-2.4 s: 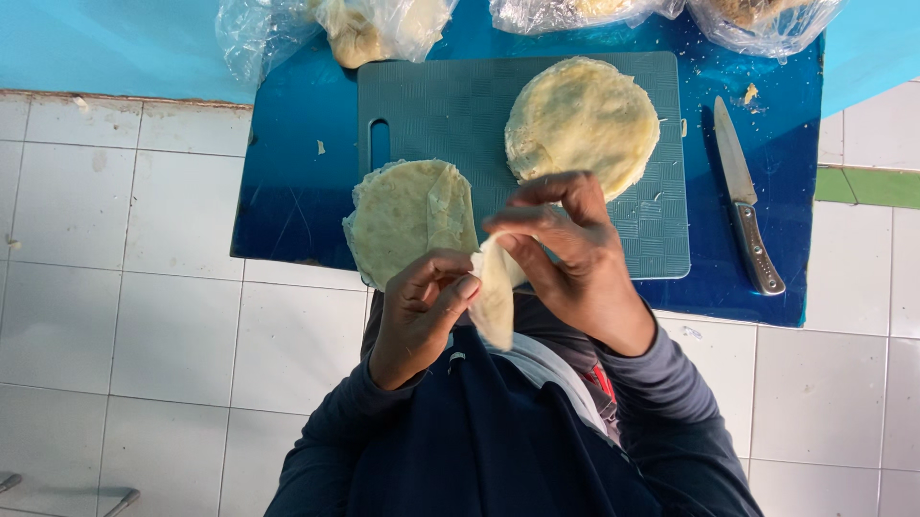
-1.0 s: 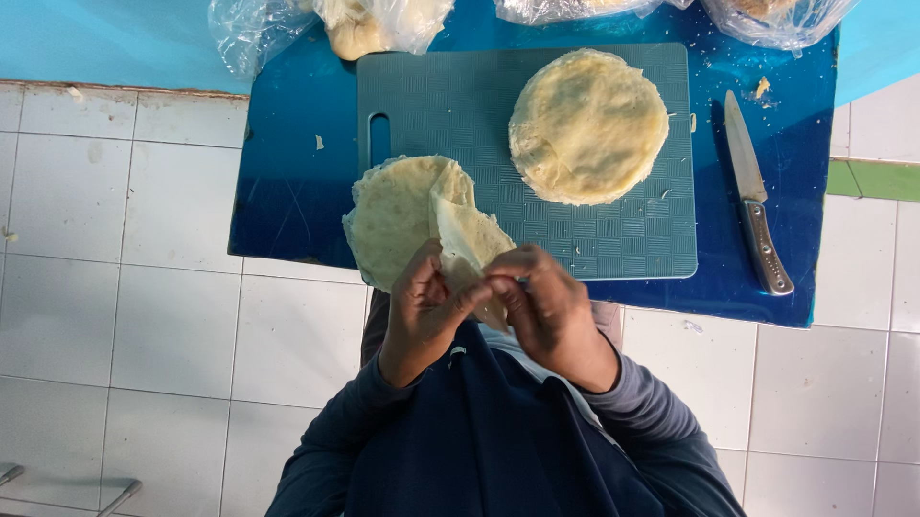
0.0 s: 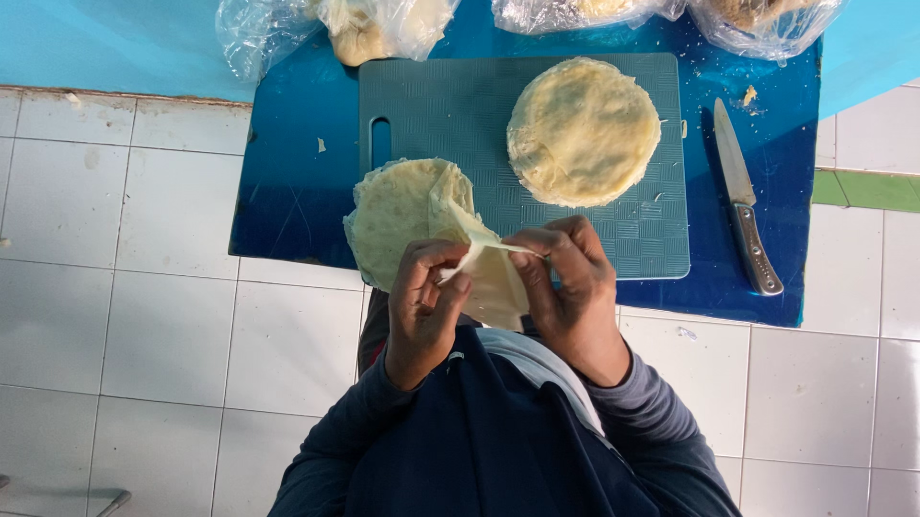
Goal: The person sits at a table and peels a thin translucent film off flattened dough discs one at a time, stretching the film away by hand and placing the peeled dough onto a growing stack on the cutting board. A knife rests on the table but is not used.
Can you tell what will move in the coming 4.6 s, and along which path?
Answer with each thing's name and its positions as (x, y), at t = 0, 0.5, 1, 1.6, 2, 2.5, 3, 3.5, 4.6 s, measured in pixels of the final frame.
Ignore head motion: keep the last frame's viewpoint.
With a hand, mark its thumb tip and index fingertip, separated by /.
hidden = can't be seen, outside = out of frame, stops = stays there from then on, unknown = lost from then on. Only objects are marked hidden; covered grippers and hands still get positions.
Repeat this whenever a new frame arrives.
thin round dough sheet: (497, 280) (514, 267) (503, 274) (560, 235) (659, 245) (549, 174) (575, 135) (573, 134) hidden
thin round dough sheet: (463, 251) (451, 266) (463, 272) (437, 252) (416, 270) (419, 271) (422, 273) (423, 273) (586, 114)
left hand: (465, 281)/(459, 245) (440, 264)/(421, 256) (463, 283)/(453, 252) (390, 267)/(389, 255) (361, 255)/(358, 249) (385, 250)/(378, 248) (387, 254)/(379, 250) (433, 270)/(429, 247) (538, 169)/(545, 161)
right hand: (514, 250)/(513, 240) (571, 235)/(567, 227) (498, 289)/(496, 240) (622, 223)/(617, 227) (731, 203)/(718, 212) (593, 124)/(600, 123) (605, 79)/(616, 77) (575, 137)/(599, 72) (630, 180)/(624, 149)

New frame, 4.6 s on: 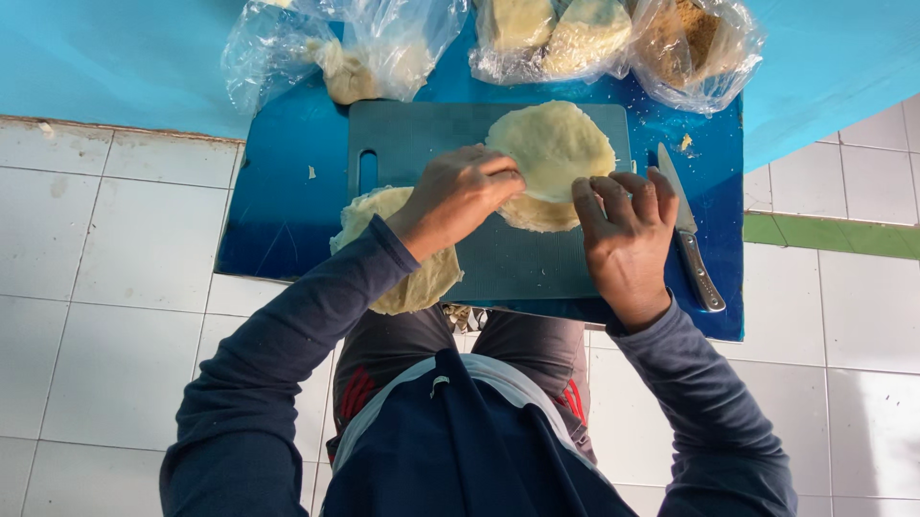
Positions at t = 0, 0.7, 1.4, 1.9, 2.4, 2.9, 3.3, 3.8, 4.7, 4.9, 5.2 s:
bunch of stuck-together dough sheets: (402, 266) (402, 266) (419, 237) (409, 258) (422, 277) (441, 279) (418, 279) (365, 272) (318, 309) (322, 314) (297, 313)
thin round dough sheet: hidden hidden hidden hidden hidden hidden (471, 252) (492, 263) (456, 291) (481, 312) (630, 271)
left hand: (510, 198)/(516, 191) (326, 231)/(310, 209) (438, 315)/(392, 251) (391, 278)/(397, 262) (403, 289)/(398, 272) (441, 308)/(432, 290) (402, 299)/(390, 282) (336, 302)/(311, 266) (278, 331)/(277, 284) (273, 331)/(278, 284) (255, 323)/(296, 283)
right hand: (590, 209)/(583, 181) (434, 324)/(427, 283) (439, 235)/(421, 218) (427, 301)/(431, 249) (448, 285)/(443, 265) (463, 296)/(460, 262) (510, 255)/(501, 249) (571, 234)/(555, 225) (528, 285)/(524, 276) (556, 278)/(550, 269) (702, 253)/(678, 240)

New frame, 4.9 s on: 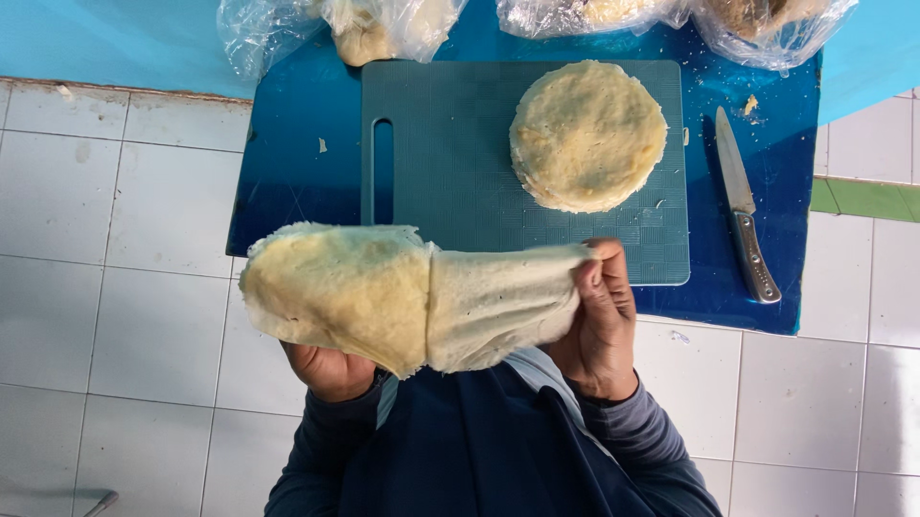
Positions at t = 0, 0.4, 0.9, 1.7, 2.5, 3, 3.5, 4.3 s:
bunch of stuck-together dough sheets: (339, 294) (314, 293) (325, 286) (365, 269) (479, 263) (447, 261) (448, 289) (416, 303)
thin round dough sheet: (506, 302) (672, 256) (598, 120) (590, 128) (586, 136) stops
left hand: (290, 314)/(294, 265) (273, 304)/(312, 262) (284, 295)/(309, 256) (338, 268)/(330, 237) (464, 257)/(444, 239) (445, 270)/(422, 261) (437, 312)/(416, 288) (377, 312)/(375, 286)
right hand: (591, 267)/(584, 257) (761, 241)/(733, 224) (604, 130)/(589, 104) (508, 180)/(521, 139) (524, 245)/(518, 238) (484, 311)/(504, 247) (485, 308)/(480, 280) (480, 309)/(482, 297)

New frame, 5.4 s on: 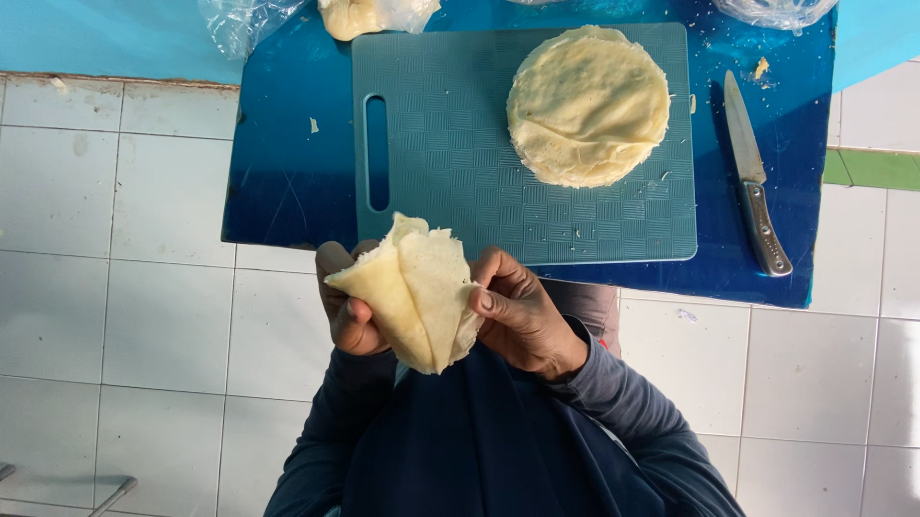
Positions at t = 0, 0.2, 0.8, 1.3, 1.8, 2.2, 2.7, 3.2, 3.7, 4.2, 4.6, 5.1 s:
bunch of stuck-together dough sheets: (391, 294) (390, 295) (376, 283) (378, 296) (361, 298) (391, 321) (407, 302) (389, 274) (341, 279) (342, 283) (338, 277) (468, 212)
thin round dough sheet: (441, 292) (438, 289) (451, 283) (441, 293) (430, 306) (453, 314) (494, 288) (540, 282) (782, 156) (585, 95) (585, 94) (585, 105)
left hand: (357, 308)/(357, 283) (357, 312)/(354, 285) (339, 301)/(336, 268) (339, 294)/(344, 269) (312, 278)/(346, 245) (348, 323)/(359, 298) (366, 320)/(365, 293) (321, 268)/(330, 232) (288, 259)/(305, 225) (287, 262)/(304, 234) (297, 259)/(302, 226) (416, 214)/(446, 195)
right hand: (480, 293)/(482, 291) (475, 281)/(477, 280) (509, 271)/(509, 255) (464, 321)/(474, 269) (473, 334)/(479, 288) (487, 308)/(457, 283) (530, 263)/(518, 261) (617, 244)/(591, 230) (881, 101)/(841, 108) (565, 141)/(556, 111) (531, 181)/(544, 123) (472, 291)/(491, 232)

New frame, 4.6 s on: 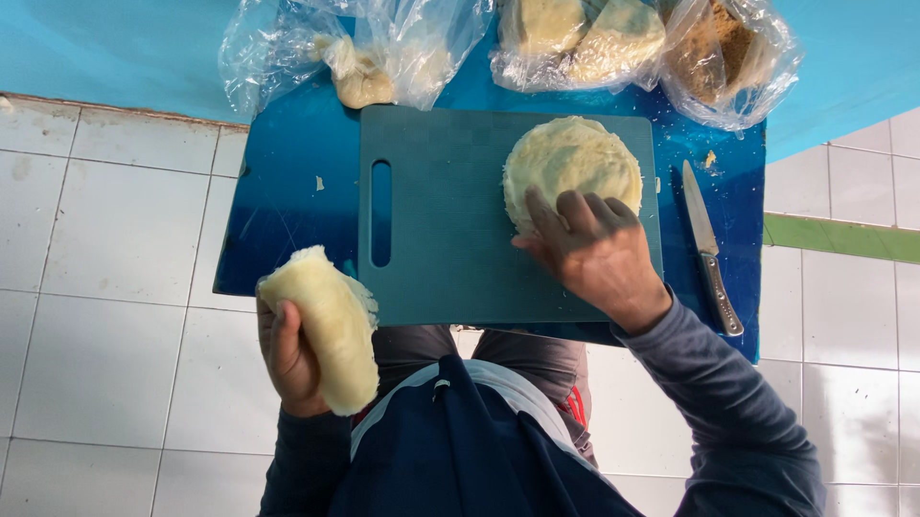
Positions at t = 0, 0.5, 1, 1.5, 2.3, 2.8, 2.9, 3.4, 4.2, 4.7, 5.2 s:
bunch of stuck-together dough sheets: (325, 326) (464, 269) (460, 262) (460, 266) (435, 303) (471, 271) (466, 271) (439, 254) (429, 270) (436, 281) (451, 298)
left hand: (287, 308)/(290, 273) (413, 269)/(441, 251) (423, 283)/(444, 258) (458, 313)/(447, 264) (378, 291)/(395, 273) (406, 306)/(409, 290) (408, 305)/(409, 292) (431, 303)/(425, 281) (421, 325)/(392, 278) (437, 309)/(420, 283) (425, 319)/(407, 279)
right hand: (519, 241)/(534, 193) (466, 345)/(488, 291) (487, 320)/(492, 295) (490, 321)/(485, 308) (503, 326)/(495, 272) (514, 257)/(520, 222) (495, 243)/(499, 208) (447, 310)/(458, 278) (436, 307)/(434, 294) (468, 296)/(461, 280) (485, 284)/(488, 264)

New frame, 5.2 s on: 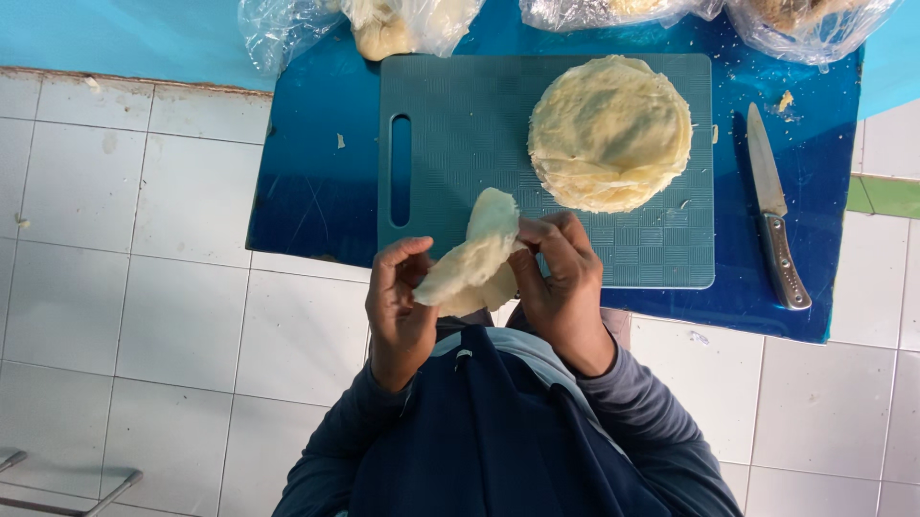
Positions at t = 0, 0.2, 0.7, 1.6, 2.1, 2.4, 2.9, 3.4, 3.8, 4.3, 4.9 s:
bunch of stuck-together dough sheets: (474, 261) (465, 257) (457, 275) (442, 256) (411, 263) (415, 265) (416, 264) (466, 233) (466, 233) (464, 223) (503, 231)
thin round dough sheet: hidden hidden (499, 262) (569, 254) (799, 200) (621, 89) (609, 124) (608, 134) stops
left hand: (449, 283)/(430, 241) (448, 281)/(420, 240) (427, 267)/(434, 252) (373, 250)/(388, 250) (355, 248)/(370, 238) (366, 254)/(376, 243) (369, 256)/(379, 243) (414, 249)/(447, 214) (409, 248)/(456, 217) (422, 262)/(452, 217) (471, 283)/(457, 226)
right hand: (510, 248)/(513, 226) (484, 269)/(484, 254) (525, 245)/(515, 239) (647, 223)/(638, 207) (892, 167)/(862, 160) (621, 131)/(621, 122) (588, 201)/(576, 160) (502, 292)/(508, 247) (464, 321)/(484, 261) (492, 290)/(493, 276) (505, 274)/(489, 270)

